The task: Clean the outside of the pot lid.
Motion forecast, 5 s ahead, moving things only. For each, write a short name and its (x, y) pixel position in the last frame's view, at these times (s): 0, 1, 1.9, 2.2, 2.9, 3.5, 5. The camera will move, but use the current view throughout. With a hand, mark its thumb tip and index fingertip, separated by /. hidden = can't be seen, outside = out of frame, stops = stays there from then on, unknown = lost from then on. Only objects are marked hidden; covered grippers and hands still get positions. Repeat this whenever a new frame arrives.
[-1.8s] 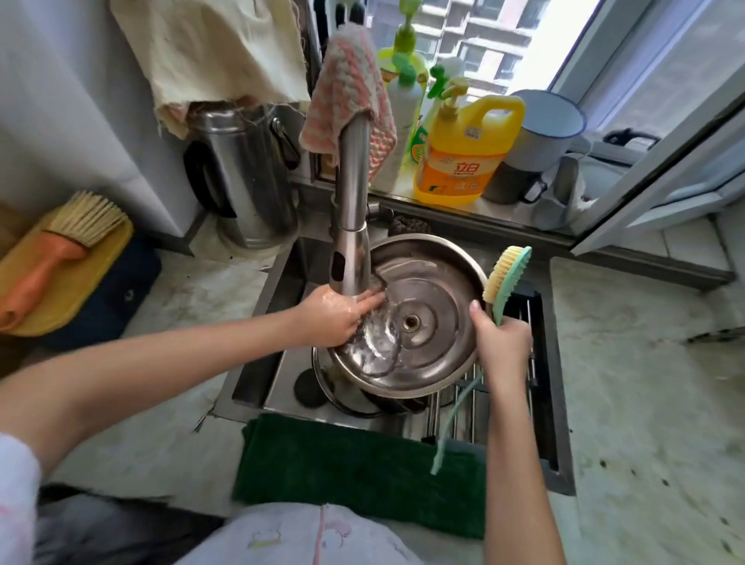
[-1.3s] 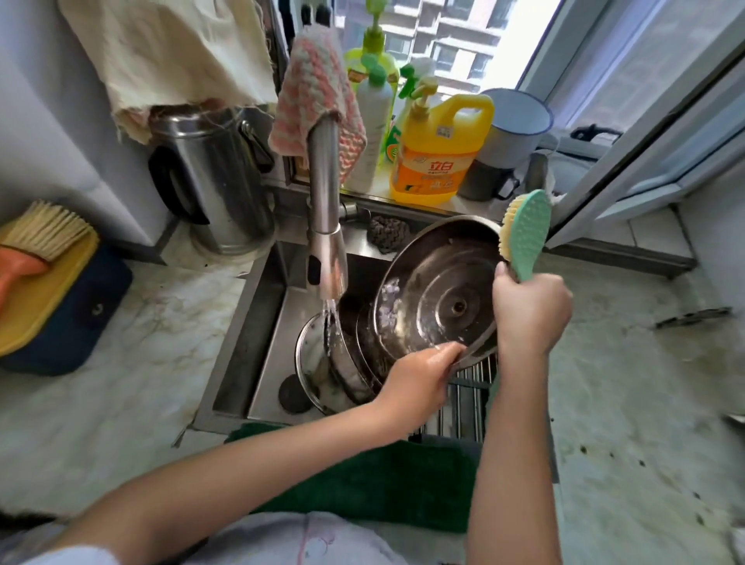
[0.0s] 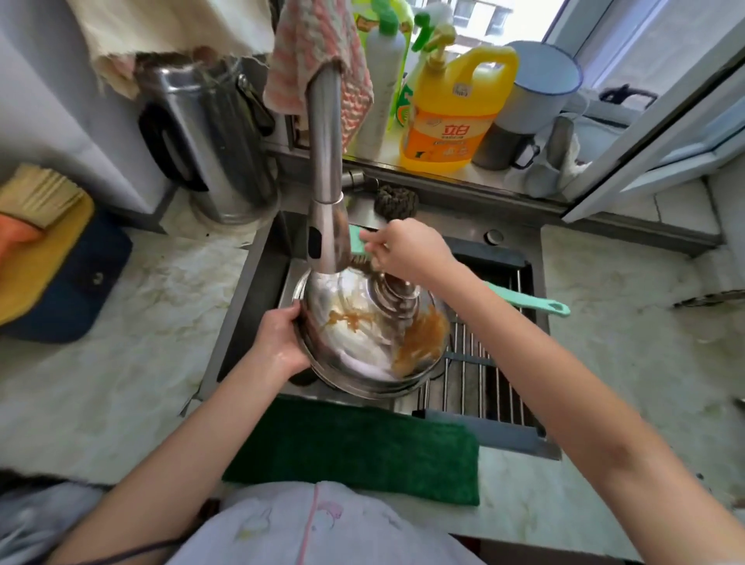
domed stainless steel pot lid: (372, 324) (318, 292) (316, 296) (295, 301) (302, 322) (368, 332) (361, 269)
mint green long-handled dish brush: (442, 274) (430, 343) (451, 333) (435, 326) (426, 322) (455, 281) (452, 373)
left hand: (300, 305)/(329, 299) (261, 312)/(287, 298) (257, 318)/(282, 304) (232, 321)/(253, 307) (237, 328)/(262, 315) (307, 304)/(325, 300) (294, 290)/(325, 281)
right hand: (367, 237)/(356, 232) (386, 306)/(379, 280) (405, 292)/(400, 269) (401, 295)/(396, 275) (387, 291)/(381, 272) (370, 249)/(360, 243) (399, 350)/(389, 320)

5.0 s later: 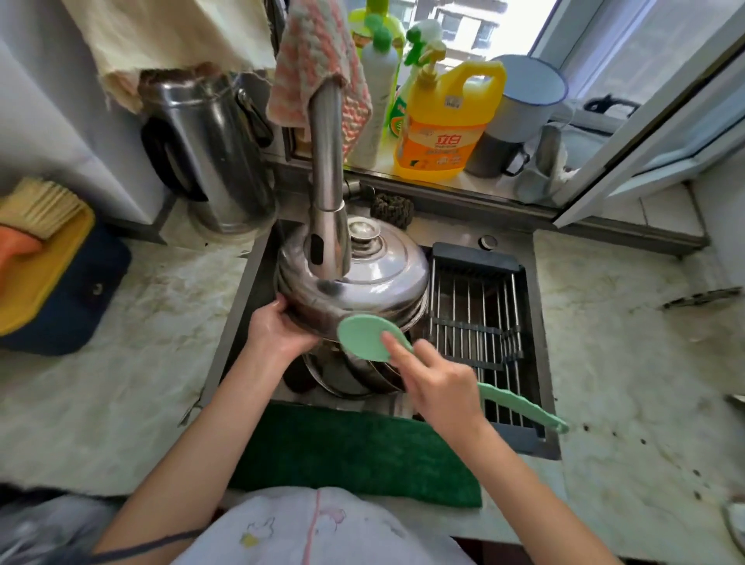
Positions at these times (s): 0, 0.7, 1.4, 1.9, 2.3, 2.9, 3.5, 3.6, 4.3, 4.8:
domed stainless steel pot lid: (355, 277) (303, 289) (357, 342) (370, 339) (366, 355) (354, 350) (393, 329) (394, 325) (407, 322) (398, 297)
mint green long-handled dish brush: (448, 375) (409, 357) (415, 302) (457, 299) (435, 338) (412, 344) (457, 379) (461, 370) (467, 349) (462, 313)
left hand: (290, 300)/(320, 290) (257, 329)/(273, 305) (305, 304)/(324, 304) (326, 304)/(335, 314) (318, 312)/(336, 307) (313, 310)/(329, 309) (322, 304)/(343, 302) (327, 296)/(349, 298) (349, 282)/(352, 285) (336, 303)/(322, 288)
right hand: (396, 355)/(385, 326) (398, 309)/(402, 288) (369, 270)/(364, 253) (385, 256)/(383, 253) (351, 315)/(338, 296) (351, 307)/(343, 284) (452, 317)/(434, 322) (469, 314)/(448, 315) (483, 303)/(459, 306) (466, 276)/(448, 287)

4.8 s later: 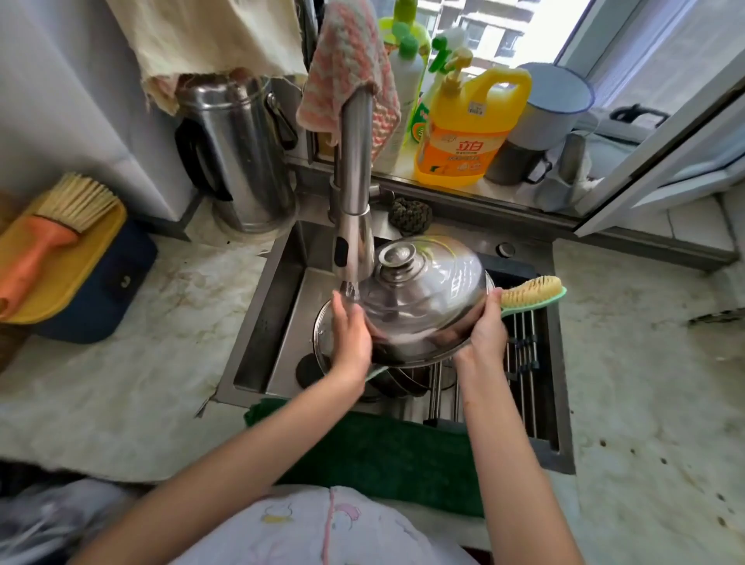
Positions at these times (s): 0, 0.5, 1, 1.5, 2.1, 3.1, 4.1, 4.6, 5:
domed stainless steel pot lid: (419, 301) (449, 265) (391, 332) (390, 322) (401, 338) (435, 277) (441, 325) (359, 311) (326, 277)
mint green long-handled dish brush: (483, 320) (488, 288) (410, 319) (409, 367) (466, 349) (494, 305) (448, 376) (452, 309) (411, 368)
left hand: (358, 302)/(345, 287) (439, 342)/(430, 292) (395, 298)/(386, 290) (356, 289)/(373, 300) (358, 289)/(375, 304) (394, 312)/(367, 306) (397, 346)/(398, 342) (305, 350)/(319, 327) (287, 340)/(268, 298)
right hand: (490, 284)/(470, 294) (477, 261)/(459, 290) (400, 309)/(399, 324) (390, 359)/(402, 371) (428, 329)/(425, 352) (489, 276)/(469, 281) (427, 389)/(435, 380) (403, 293)/(378, 257) (364, 350)/(333, 336)

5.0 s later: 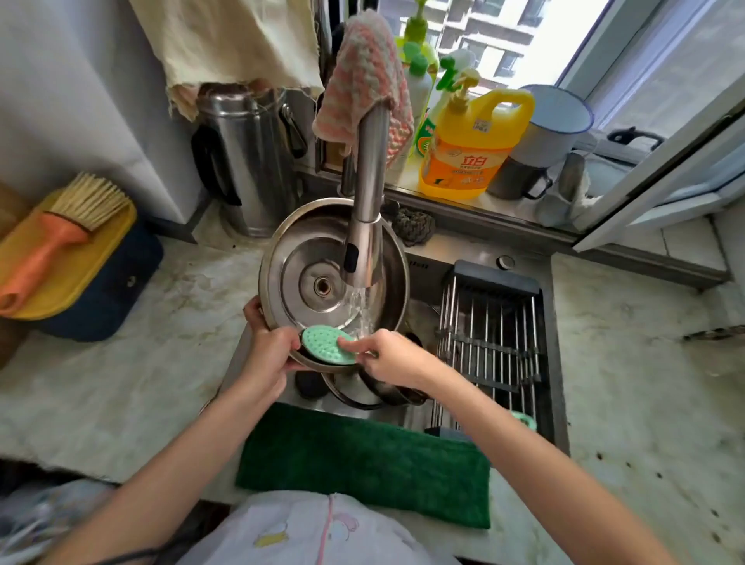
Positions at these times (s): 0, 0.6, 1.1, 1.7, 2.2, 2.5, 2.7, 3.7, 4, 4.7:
domed stainless steel pot lid: (333, 283) (344, 277) (359, 290) (338, 316) (335, 321) (356, 338) (359, 344) (331, 297) (339, 272) (344, 273)
mint green long-handled dish brush: (413, 375) (426, 336) (403, 331) (471, 306) (474, 303) (428, 298) (410, 337) (470, 355) (365, 361) (425, 368)
left hand: (293, 344)/(275, 302) (294, 339)/(285, 300) (302, 348)/(315, 319) (292, 352)/(299, 329) (274, 355)/(295, 341) (293, 376)/(319, 361) (289, 382)/(319, 370) (291, 356)/(275, 312) (306, 336)/(281, 289) (308, 334)/(288, 288)
right hand: (367, 357)/(337, 342) (393, 317)/(366, 285) (366, 335)/(326, 312) (399, 296)/(400, 291) (406, 296)/(395, 285) (383, 297)/(352, 284) (369, 354)/(336, 352) (401, 337)/(391, 329) (350, 345)/(329, 333) (375, 342)/(350, 329)

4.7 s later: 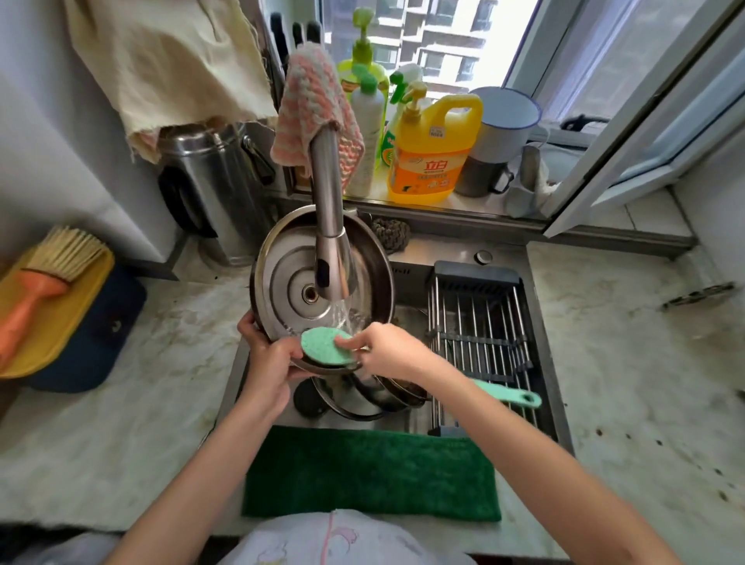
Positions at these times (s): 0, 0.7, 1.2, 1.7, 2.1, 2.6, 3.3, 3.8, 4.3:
domed stainless steel pot lid: (321, 289) (332, 318) (352, 303) (398, 282) (402, 313) (425, 336) (470, 305) (499, 284) (487, 268)
mint green long-handled dish brush: (413, 370) (444, 336) (452, 377) (476, 301) (466, 387) (475, 440) (519, 385) (547, 350) (552, 278)
left hand: (294, 353)/(269, 311) (297, 379)/(309, 353) (312, 358)/(326, 331) (351, 323)/(366, 314) (333, 295)/(340, 295) (386, 272)/(407, 280) (379, 311)/(396, 287) (368, 364)/(373, 346) (390, 370)/(390, 356)
right hand: (361, 351)/(336, 343) (378, 348)/(350, 348) (423, 300)/(418, 325) (458, 254)/(458, 268) (454, 336)/(451, 340) (458, 401)/(465, 395) unknown

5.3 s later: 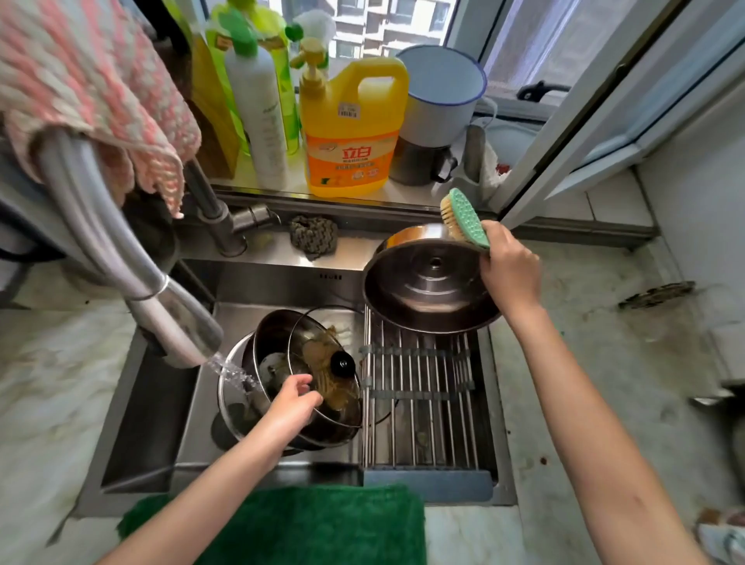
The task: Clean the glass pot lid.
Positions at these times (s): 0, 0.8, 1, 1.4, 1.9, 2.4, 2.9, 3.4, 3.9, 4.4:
mint green long-handled dish brush: (489, 250) (483, 366) (463, 444) (452, 433) (410, 454) (301, 444) (302, 398) (236, 444) (331, 412) (271, 455)
glass pot lid with black knob: (328, 368) (327, 363) (330, 365) (323, 368) (290, 398) (221, 403) (200, 438) (193, 428) (167, 407) (171, 373)
left hand: (317, 397)/(311, 378) (306, 382)/(304, 378) (303, 378)/(312, 371) (298, 394)/(302, 374) (248, 414)/(267, 389) (150, 466)/(166, 392) (118, 511)/(149, 437) (109, 499)/(133, 420) (94, 482)/(104, 403) (121, 447)/(109, 375)
right hand: (485, 249)/(485, 228) (475, 345)/(474, 322) (449, 422)/(440, 397) (445, 435)/(439, 411) (381, 436)/(386, 407) (246, 422)/(224, 380) (254, 376)/(227, 356) (199, 433)/(156, 413) (294, 389)/(262, 360) (240, 449)/(203, 425)

